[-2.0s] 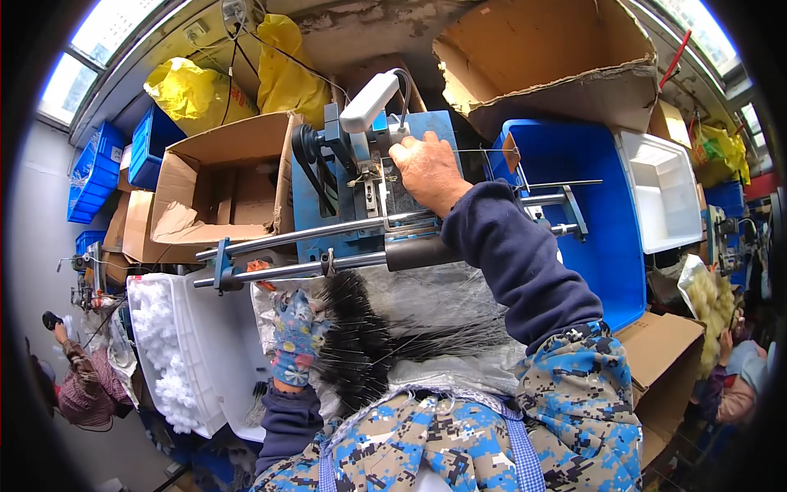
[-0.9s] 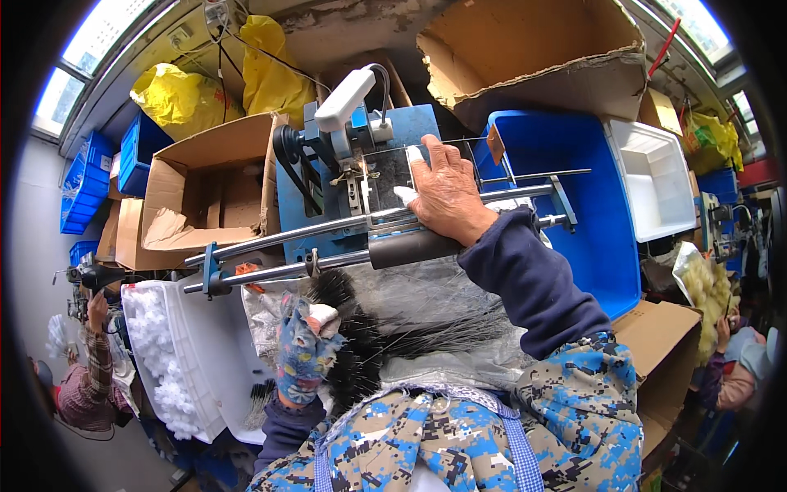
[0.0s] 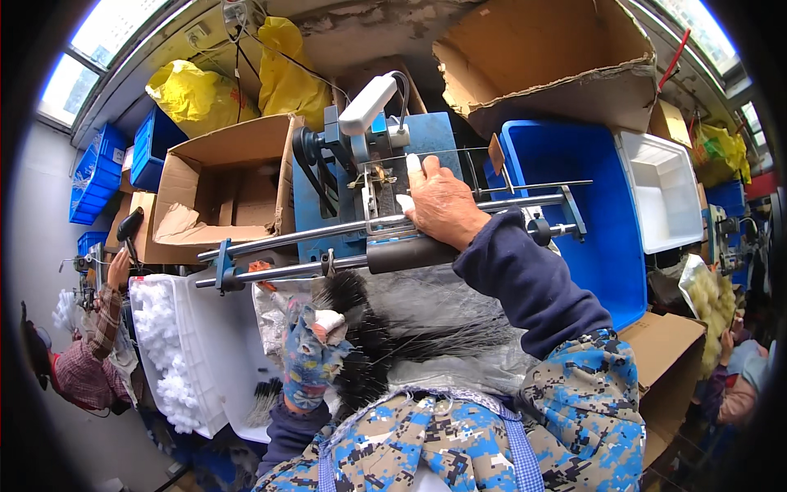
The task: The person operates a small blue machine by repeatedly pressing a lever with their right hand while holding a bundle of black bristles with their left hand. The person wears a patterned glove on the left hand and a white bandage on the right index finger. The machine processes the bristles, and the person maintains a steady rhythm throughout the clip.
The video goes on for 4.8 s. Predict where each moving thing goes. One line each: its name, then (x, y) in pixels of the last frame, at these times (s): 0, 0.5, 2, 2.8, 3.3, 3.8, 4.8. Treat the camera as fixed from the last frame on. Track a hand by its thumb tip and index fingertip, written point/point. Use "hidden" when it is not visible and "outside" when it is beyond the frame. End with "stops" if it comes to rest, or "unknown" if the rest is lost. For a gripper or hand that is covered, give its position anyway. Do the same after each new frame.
thin wire brush: hidden hidden (465, 153) (455, 150) (448, 151) (442, 175) hidden
left hand: (343, 337)/(336, 318) (318, 327)/(311, 313) (322, 326)/(324, 311) (343, 327)/(348, 314) (330, 327)/(331, 318) (306, 330)/(296, 320) (323, 332)/(316, 309)
right hand: (402, 204)/(414, 162) (464, 175)/(461, 175) (406, 169)/(401, 162) (410, 200)/(423, 163) (405, 203)/(420, 167) (464, 185)/(460, 183) (406, 166)/(406, 162)

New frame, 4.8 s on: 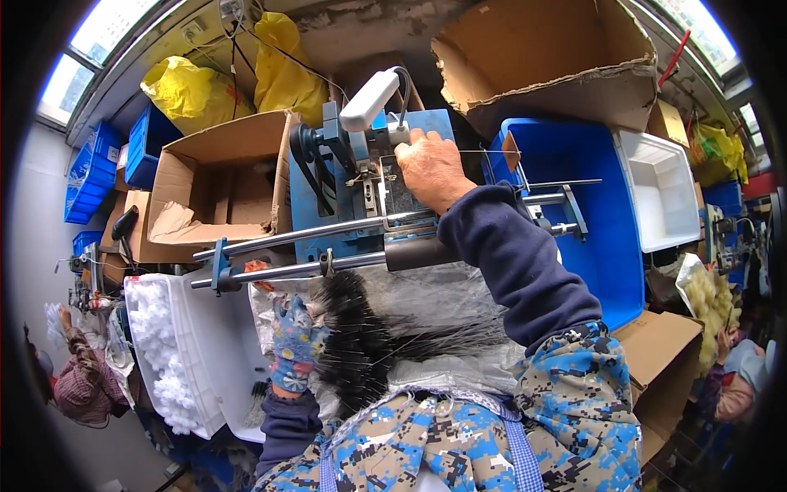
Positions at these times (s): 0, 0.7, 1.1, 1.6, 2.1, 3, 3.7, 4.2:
thin wire brush: (470, 150) (469, 154) (470, 147) (454, 147) (455, 149) hidden hidden hidden
thin wire brush: hidden hidden hidden hidden hidden (497, 182) (466, 149) (457, 147)
left hand: (321, 331)/(315, 308) (346, 334)/(344, 315) (340, 332)/(340, 316) (347, 327)/(345, 313) (329, 324)/(330, 309) (348, 336)/(338, 311) (323, 328)/(331, 313) (335, 325)/(340, 313)
right hand: (408, 163)/(407, 159) (406, 165)/(403, 158) (411, 164)/(411, 148) (401, 197)/(420, 157) (423, 201)/(432, 175) (469, 238)/(446, 237) (403, 165)/(400, 161) (415, 178)/(422, 150)

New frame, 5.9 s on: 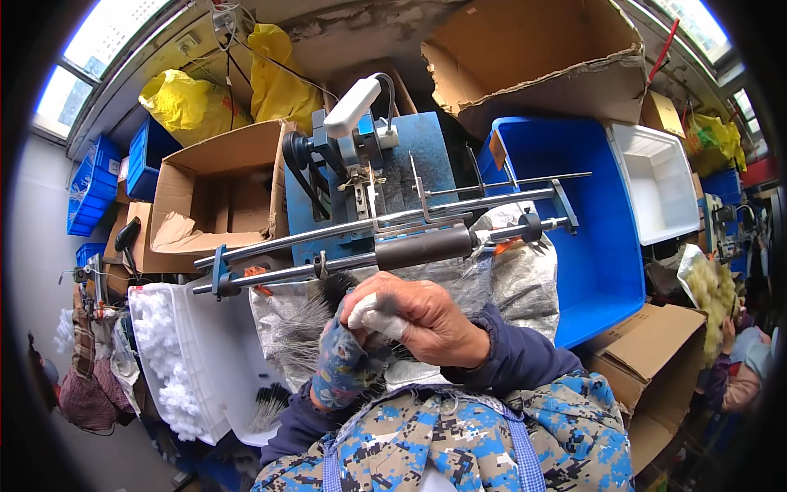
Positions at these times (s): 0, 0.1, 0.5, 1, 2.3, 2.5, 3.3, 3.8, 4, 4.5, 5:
sliding machine lever with black grip: (423, 247) (423, 247) (423, 247) (423, 247) (395, 256) (414, 252) (414, 252) (414, 252) (414, 252) (414, 252) (399, 254)
thin wire brush: hidden hidden (460, 148) (455, 152) (431, 150) (426, 152) hidden hidden hidden hidden hidden
thin wire brush: hidden hidden hidden hidden hidden hidden (454, 177) (455, 151) (455, 149) (459, 147) (439, 149)
left hand: (365, 322)/(362, 294) (363, 335)/(356, 319) (328, 333)/(328, 315) (318, 331)/(326, 315) (336, 336)/(331, 316) (334, 327)/(327, 310) (338, 315)/(334, 298) (324, 322)/(309, 298) (321, 321)/(311, 302) (321, 322)/(311, 299) (332, 326)/(326, 303)
right hand: (369, 335)/(355, 316) (440, 270)/(407, 267) (400, 159)/(399, 157) (393, 168)/(393, 162) (389, 204)/(399, 167) (430, 175)/(433, 150) (453, 197)/(427, 196) (394, 165)/(394, 163) (393, 166)/(391, 164) (398, 165)/(397, 150) (391, 200)/(406, 158)

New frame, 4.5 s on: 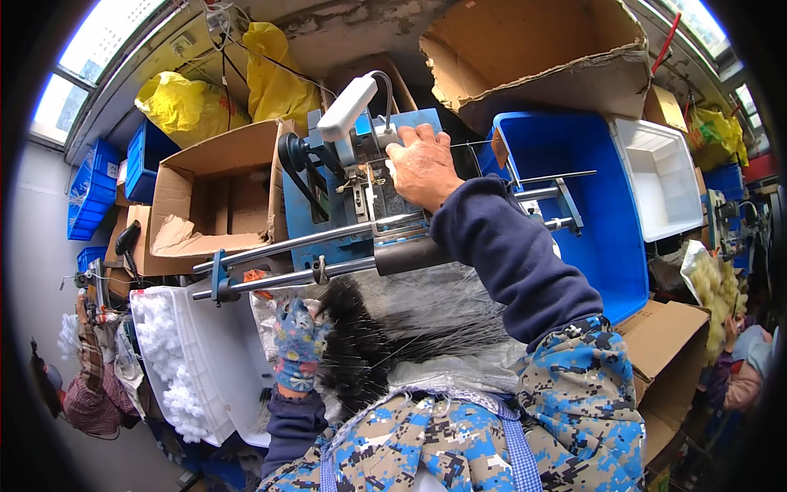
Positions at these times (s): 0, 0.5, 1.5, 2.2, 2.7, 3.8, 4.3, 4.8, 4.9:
thin wire brush: (457, 145) (437, 148) (458, 214) hidden hidden hidden hidden hidden hidden
thin wire brush: hidden hidden hidden (459, 147) (455, 151) (446, 148) (433, 150) (431, 178) (451, 237)
left hand: (322, 326)/(311, 302) (333, 330)/(326, 307) (290, 326)/(285, 319) (318, 306)/(318, 303) (326, 325)/(326, 307) (358, 335)/(356, 314) (333, 335)/(331, 316) (281, 334)/(273, 322) (277, 329)/(271, 321)
right hand: (395, 166)/(394, 150) (389, 201)/(404, 158) (469, 233)/(465, 229) (394, 163)/(391, 160) (393, 169)/(390, 164) (400, 205)/(413, 162) (391, 208)/(404, 163) (456, 190)/(455, 189) (459, 261)/(457, 252)

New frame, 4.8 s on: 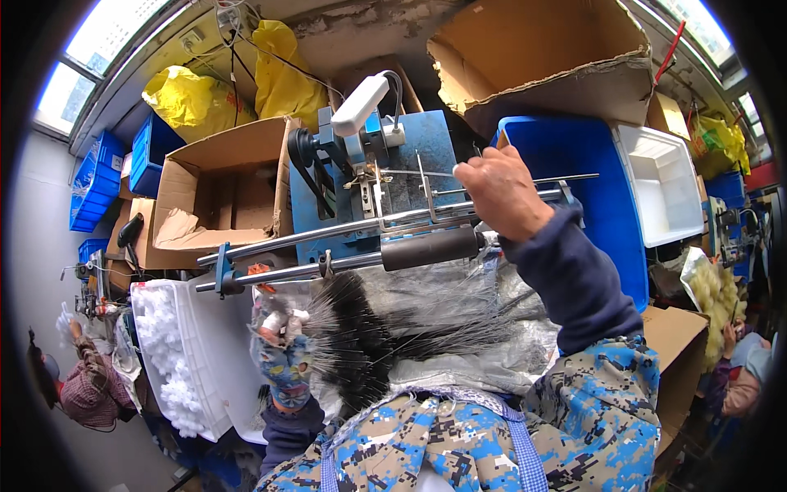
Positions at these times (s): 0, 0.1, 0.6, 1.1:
thin wire brush: (448, 175) (464, 233) hidden hidden
thin wire brush: hidden hidden (440, 155) (466, 148)
left hand: (288, 321)/(281, 308) (285, 315)/(280, 306) (328, 319)/(325, 302) (337, 323)/(337, 303)
right hand: (471, 188)/(470, 187) (471, 257)/(470, 247) (445, 167)/(430, 152) (403, 166)/(402, 163)

